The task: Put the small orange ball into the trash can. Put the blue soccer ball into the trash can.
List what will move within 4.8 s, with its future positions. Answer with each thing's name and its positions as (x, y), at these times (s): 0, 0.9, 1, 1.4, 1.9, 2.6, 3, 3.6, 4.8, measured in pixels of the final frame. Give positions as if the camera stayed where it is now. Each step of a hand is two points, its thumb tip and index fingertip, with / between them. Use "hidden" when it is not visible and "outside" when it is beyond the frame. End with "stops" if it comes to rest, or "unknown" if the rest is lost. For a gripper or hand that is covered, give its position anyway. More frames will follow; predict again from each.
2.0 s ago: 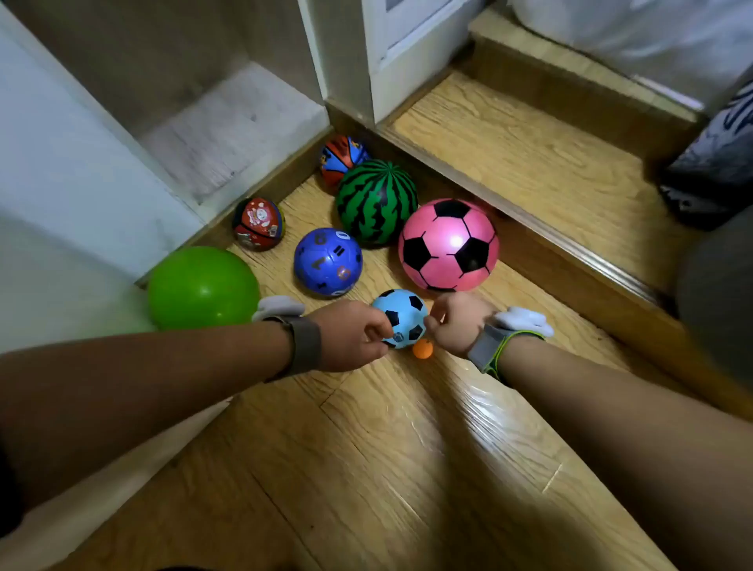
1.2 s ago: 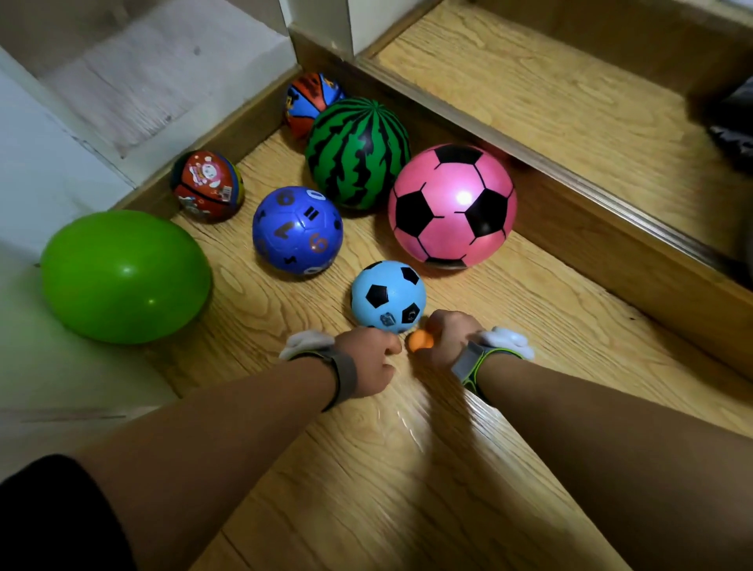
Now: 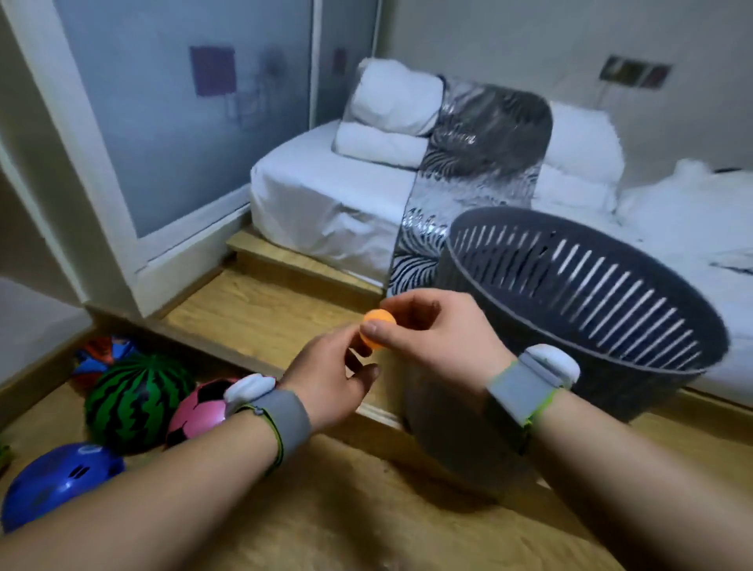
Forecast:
light blue soccer ball: hidden hidden hidden hidden hidden (158, 523) (157, 543) (234, 478) (504, 205)
left hand: (378, 367)/(379, 339) (456, 316)/(486, 271) (457, 317)/(489, 264) (381, 369)/(389, 316) (169, 518)/(184, 484) (151, 554)/(154, 490) outside/(148, 510) (242, 507)/(216, 440) (463, 280)/(445, 238)
right hand: (366, 328)/(378, 316) (494, 295)/(509, 312) (497, 292)/(510, 315) (419, 255)/(420, 265) (228, 444)/(255, 446) (196, 505)/(218, 506) (204, 514)/(228, 516) (222, 464)/(241, 442) (468, 206)/(511, 165)

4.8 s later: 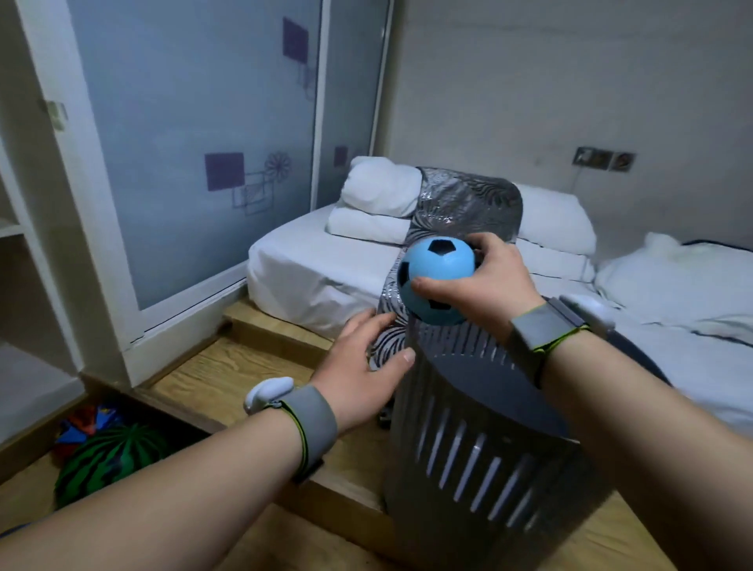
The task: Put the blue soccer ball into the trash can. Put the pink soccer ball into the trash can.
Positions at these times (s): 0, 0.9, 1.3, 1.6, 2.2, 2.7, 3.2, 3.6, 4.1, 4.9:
light blue soccer ball: (439, 280) (461, 399) (461, 399) hidden hidden hidden hidden hidden hidden hidden
pink soccer ball: (180, 496) (180, 496) (180, 496) (180, 496) (182, 509) (190, 563) (212, 560) (214, 522) (240, 411) (484, 297)
left hand: (409, 347)/(396, 308) (432, 356)/(426, 317) (344, 419)/(344, 384) (272, 465)/(271, 440) (194, 549)/(203, 482) (208, 550)/(180, 478) outside/(198, 492) (196, 500)/(186, 472) (201, 436)/(215, 433) (435, 353)/(432, 329)
right hand: (406, 281)/(452, 244) (454, 351)/(454, 344) (374, 310)/(371, 298) (271, 398)/(268, 377) (237, 503)/(246, 503) (237, 518)/(240, 523) (231, 531)/(257, 512) (210, 485)/(252, 470) (239, 382)/(301, 352) (456, 312)/(518, 243)

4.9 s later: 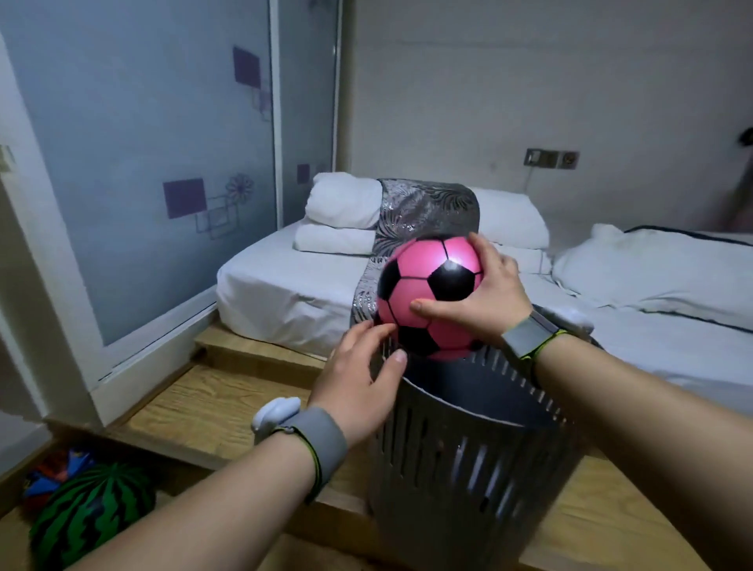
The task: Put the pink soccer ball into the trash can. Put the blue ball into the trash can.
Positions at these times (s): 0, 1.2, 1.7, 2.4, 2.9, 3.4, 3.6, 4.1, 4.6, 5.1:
pink soccer ball: (437, 297) (434, 425) stops
dark blue ball with numbers: outside outside outside outside outside outside outside (236, 505) (270, 391) (406, 280)
left hand: (400, 353)/(397, 330) (304, 430)/(279, 377) outside/(106, 529) outside outside outside outside/(115, 559) (219, 559)/(192, 483) (245, 448)/(235, 370) (373, 329)/(359, 282)
right hand: (416, 313)/(468, 243) (291, 353)/(304, 344) (117, 534)/(135, 543) outside outside outside outside/(152, 569) (204, 494)/(245, 462) (243, 377)/(300, 331) (392, 270)/(434, 236)

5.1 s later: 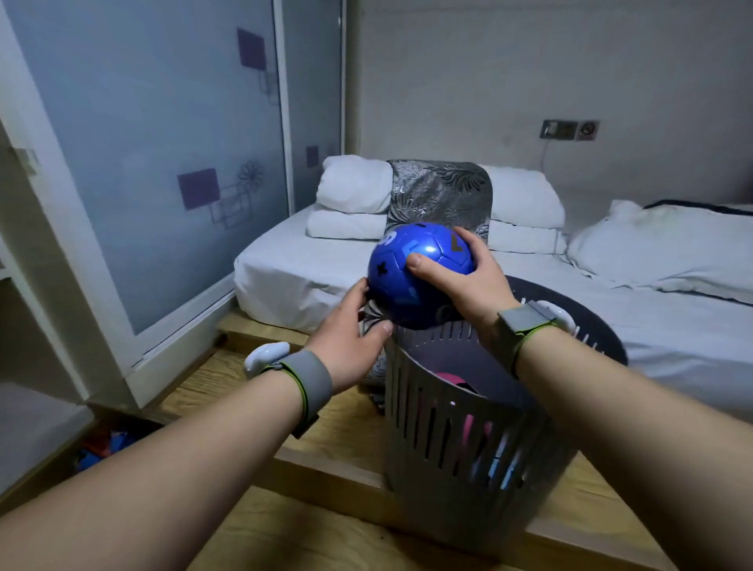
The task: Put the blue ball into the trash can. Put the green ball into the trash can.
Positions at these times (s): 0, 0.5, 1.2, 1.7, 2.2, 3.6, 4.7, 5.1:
dark blue ball with numbers: (421, 274) (518, 424) stops
plain green ball: outside outside outside outside outside outside (309, 309) (455, 280)
left hand: (391, 323)/(375, 277) (407, 339)/(397, 310) (244, 441)/(245, 399) outside outside outside/(44, 552) (233, 309)/(256, 299) (412, 321)/(403, 305)
right hand: (408, 267)/(448, 231) (437, 350)/(452, 336) (236, 374)/(260, 395) outside outside outside/(149, 518) (303, 302)/(357, 236) (449, 309)/(494, 226)

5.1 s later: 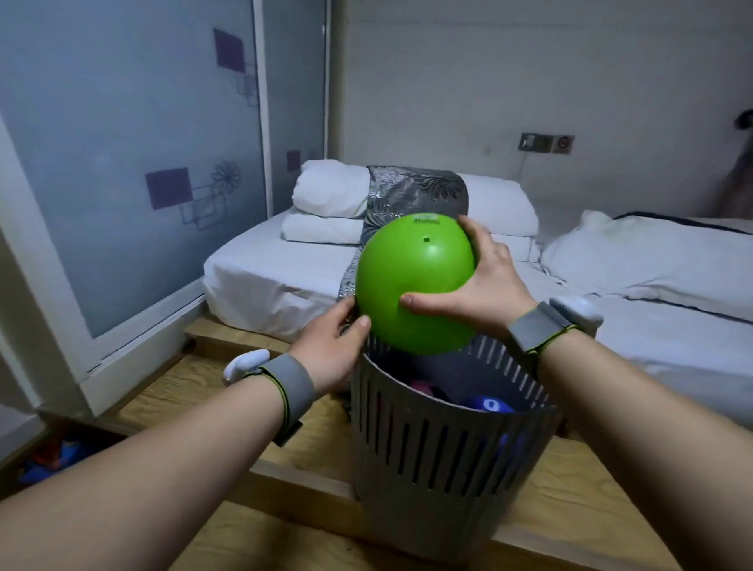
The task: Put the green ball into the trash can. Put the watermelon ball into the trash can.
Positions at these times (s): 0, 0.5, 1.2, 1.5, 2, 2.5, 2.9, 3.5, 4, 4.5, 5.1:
plain green ball: (419, 283) (411, 368) stops
watermelon ball: (67, 504) (67, 504) (67, 504) (73, 508) (60, 533) outside (128, 565) (236, 410) (348, 267) (468, 302) (495, 349)
left hand: (371, 323)/(364, 307) (334, 357)/(333, 327) (127, 549)/(130, 509) (72, 559)/(84, 503) (58, 558)/(70, 511) outside/(80, 536) outside/(123, 491) (224, 447)/(202, 342) (324, 337)/(293, 262) (400, 349)/(404, 335) (392, 348)/(396, 339)
right hand: (405, 310)/(454, 228) (383, 334)/(396, 333) (104, 465)/(134, 461) (80, 539)/(94, 551) (61, 567)/outside outside (105, 558)/(180, 481) (227, 401)/(275, 352) (336, 267)/(405, 216) (428, 301)/(457, 236) (465, 375)/(459, 347)

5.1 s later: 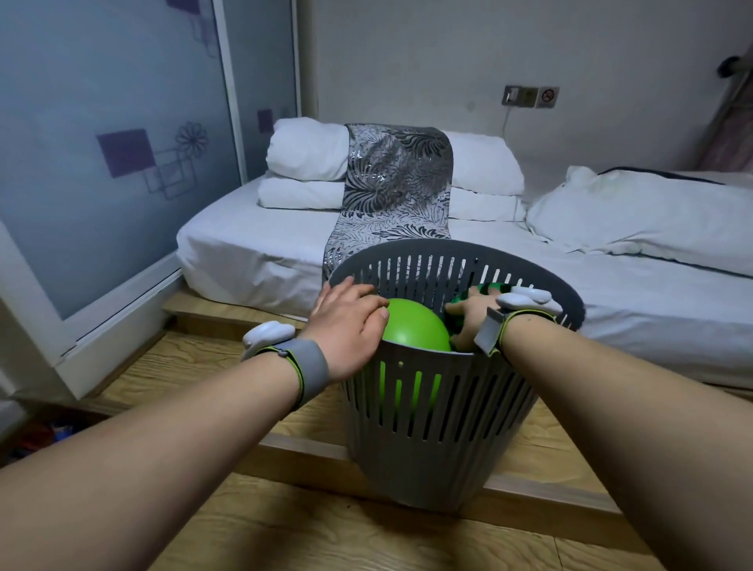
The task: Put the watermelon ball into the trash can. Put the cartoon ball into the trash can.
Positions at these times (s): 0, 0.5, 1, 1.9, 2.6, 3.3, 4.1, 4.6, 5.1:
multicolored cartoon ball: outside outside outside outside outside outside (199, 367) (440, 286) (473, 344)
left hand: (385, 311)/(387, 303) (379, 317)/(390, 311) (359, 327)/(354, 294) outside outside outside/(12, 563) (198, 407)/(198, 377) (387, 308)/(390, 289) (427, 342)/(435, 299)
right hand: (459, 336)/(451, 308) (434, 317)/(445, 303) (367, 271)/(385, 278) outside outside outside (166, 360)/(229, 319) (413, 305)/(446, 250) (468, 361)/(447, 330)

